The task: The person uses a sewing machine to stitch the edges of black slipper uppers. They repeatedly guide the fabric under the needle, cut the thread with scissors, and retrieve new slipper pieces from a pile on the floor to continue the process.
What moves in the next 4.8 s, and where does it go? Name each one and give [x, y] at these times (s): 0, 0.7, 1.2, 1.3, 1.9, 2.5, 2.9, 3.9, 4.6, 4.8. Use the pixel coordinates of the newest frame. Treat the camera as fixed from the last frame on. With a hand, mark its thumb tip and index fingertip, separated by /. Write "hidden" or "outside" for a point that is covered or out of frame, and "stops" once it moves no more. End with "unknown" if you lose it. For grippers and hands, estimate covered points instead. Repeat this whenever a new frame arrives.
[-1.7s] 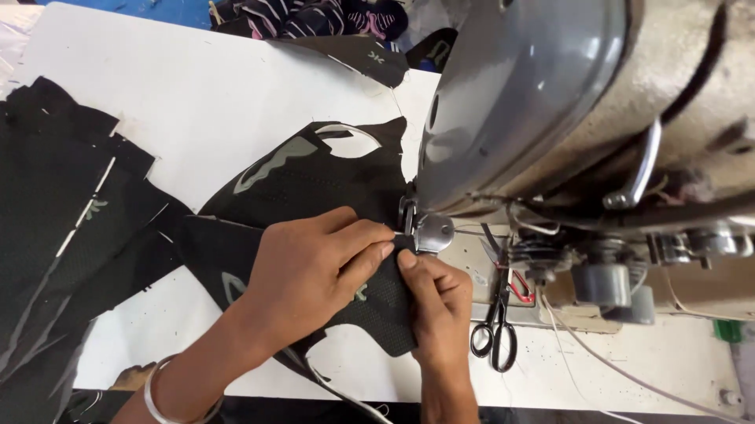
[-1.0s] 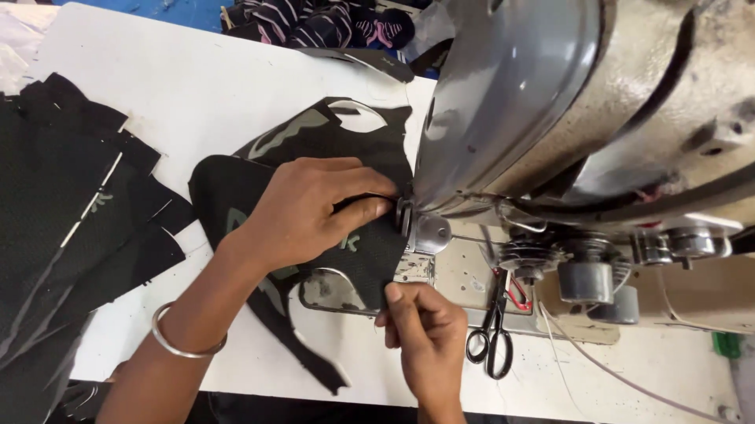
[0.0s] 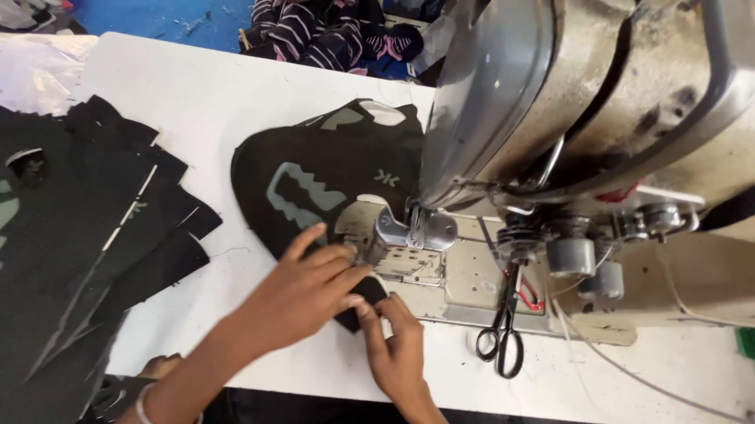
black slipper upper: [319, 188] [319, 210] [315, 185] [323, 161] [324, 93] stops
black slipper upper: hidden hidden hidden hidden outside [25, 207] outside [338, 259] [319, 216] [305, 174]
left hand: [355, 295]/[365, 259] [395, 219]/[390, 205] [396, 185]/[398, 174] [395, 180]/[398, 178] [167, 148]/[100, 103] [19, 135]/outside outside [391, 229]/[392, 217] [382, 195]/[387, 176] [398, 167]/[402, 155]
right hand: [360, 307]/[369, 302] [412, 255]/[407, 273] [409, 255]/[400, 263] [406, 246]/[394, 258] [389, 316]/[389, 326] [381, 301]/[384, 304] [385, 297]/[388, 302] [416, 276]/[411, 295] [406, 256]/[394, 271] [401, 240]/[387, 256]

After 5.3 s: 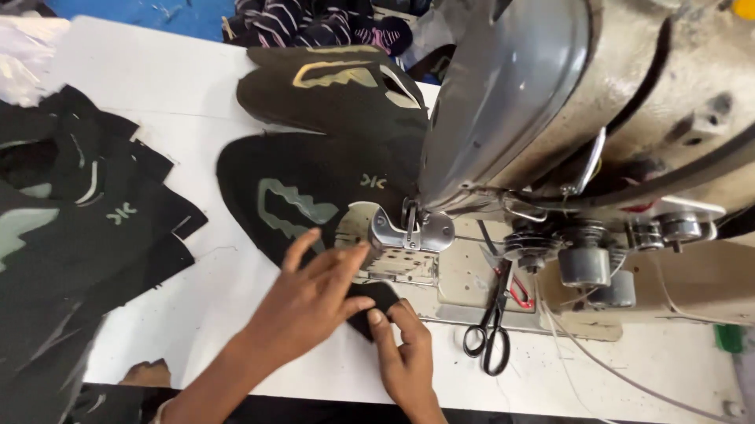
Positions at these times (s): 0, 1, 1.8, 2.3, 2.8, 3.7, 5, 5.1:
black slipper upper: [313, 194] [313, 237] [329, 174] stops
black slipper upper: hidden hidden outside [8, 224] outside [340, 263] [294, 154] [304, 141]
left hand: [371, 301]/[365, 242] [378, 228]/[375, 199] [235, 160]/[191, 108] [41, 155]/outside outside [395, 220]/[393, 215] [410, 152]/[421, 141] [406, 146]/[419, 134]
right hand: [376, 316]/[379, 314] [412, 275]/[398, 297] [372, 311]/[370, 323] [373, 313]/[376, 316] [379, 316]/[381, 319] [415, 245]/[406, 274] [398, 232]/[392, 251] [393, 253]/[392, 274]

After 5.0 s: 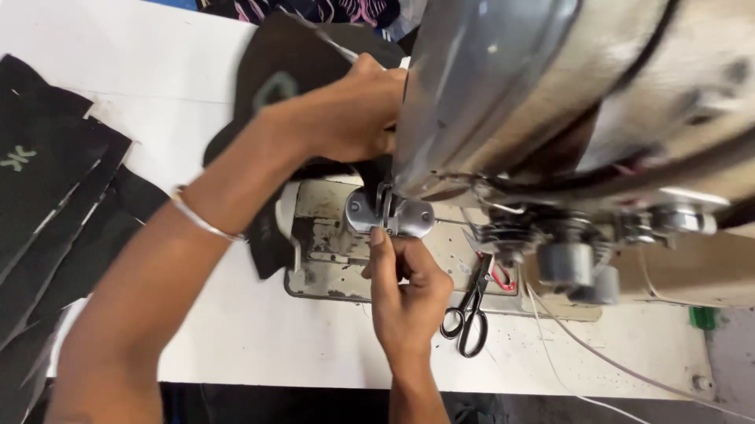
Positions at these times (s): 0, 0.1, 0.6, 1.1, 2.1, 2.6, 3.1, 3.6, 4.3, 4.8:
black slipper upper: [265, 153] [274, 140] [277, 193] [291, 230] [301, 160] [307, 154] stops
black slipper upper: hidden hidden hidden hidden hidden outside [15, 213] [258, 367] [303, 268] [297, 243]
left hand: [394, 151]/[407, 140] [389, 147]/[404, 133] [340, 292]/[341, 263] [379, 236]/[374, 221] [372, 162]/[376, 143] outside outside [264, 357]/[257, 330] [383, 237]/[376, 231] [379, 231]/[379, 189]
right hand: [381, 241]/[374, 260] [375, 262]/[375, 283] [356, 295]/[350, 296] [393, 258]/[380, 268] [386, 244]/[373, 265] [358, 321]/[363, 323] [358, 317]/[361, 315] [377, 325]/[353, 320] [392, 288]/[368, 312] [393, 287]/[383, 298]

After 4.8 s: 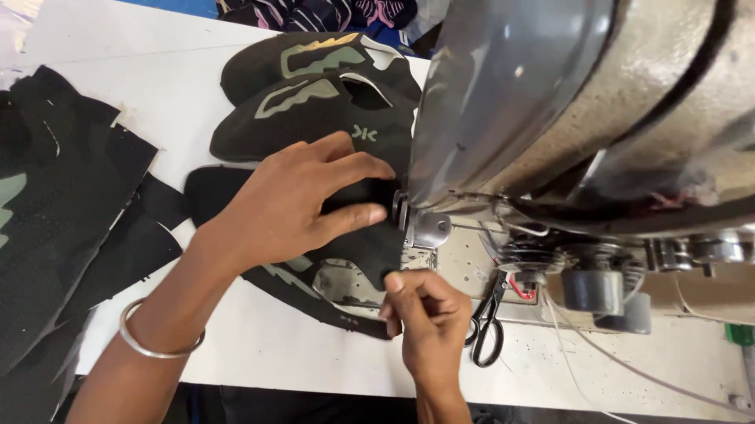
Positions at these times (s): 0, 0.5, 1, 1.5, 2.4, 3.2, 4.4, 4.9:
black slipper upper: [301, 236] [262, 123] [284, 260] [307, 259] [316, 221] [283, 109] stops
black slipper upper: hidden hidden hidden hidden hidden outside [284, 315] [281, 262]
left hand: [381, 221]/[381, 179] [379, 150]/[406, 140] [371, 299]/[367, 274] [389, 249]/[389, 231] [380, 198]/[395, 189] outside [377, 268]/[381, 244] [349, 231]/[354, 217]
right hand: [396, 279]/[387, 291] [374, 256]/[379, 273] [396, 298]/[386, 301] [408, 261]/[402, 293] [401, 265]/[386, 293] [354, 332]/[358, 336] [411, 301]/[384, 319] [365, 311]/[356, 337]

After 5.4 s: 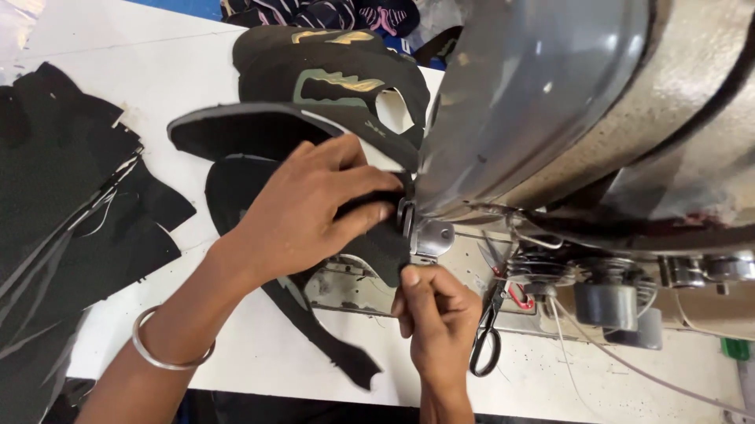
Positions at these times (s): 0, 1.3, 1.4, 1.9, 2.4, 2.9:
black slipper upper: [301, 236] [314, 242] [315, 241] [318, 255] [315, 230] [331, 179]
left hand: [387, 218]/[394, 191] [407, 245]/[399, 234] [405, 244]/[398, 234] [402, 238]/[393, 233] [397, 220]/[400, 187] [398, 172]/[409, 157]
right hand: [410, 272]/[395, 288] [423, 274]/[413, 289] [424, 271]/[415, 288] [425, 261]/[420, 283] [421, 279]/[407, 282] [416, 249]/[401, 270]

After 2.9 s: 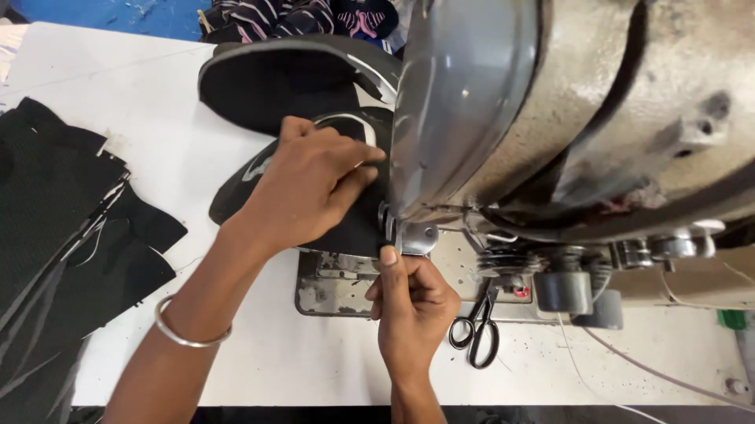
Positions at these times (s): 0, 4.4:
black slipper upper: [307, 188] [331, 188]
left hand: [371, 179]/[382, 163] [347, 380]/[328, 343]

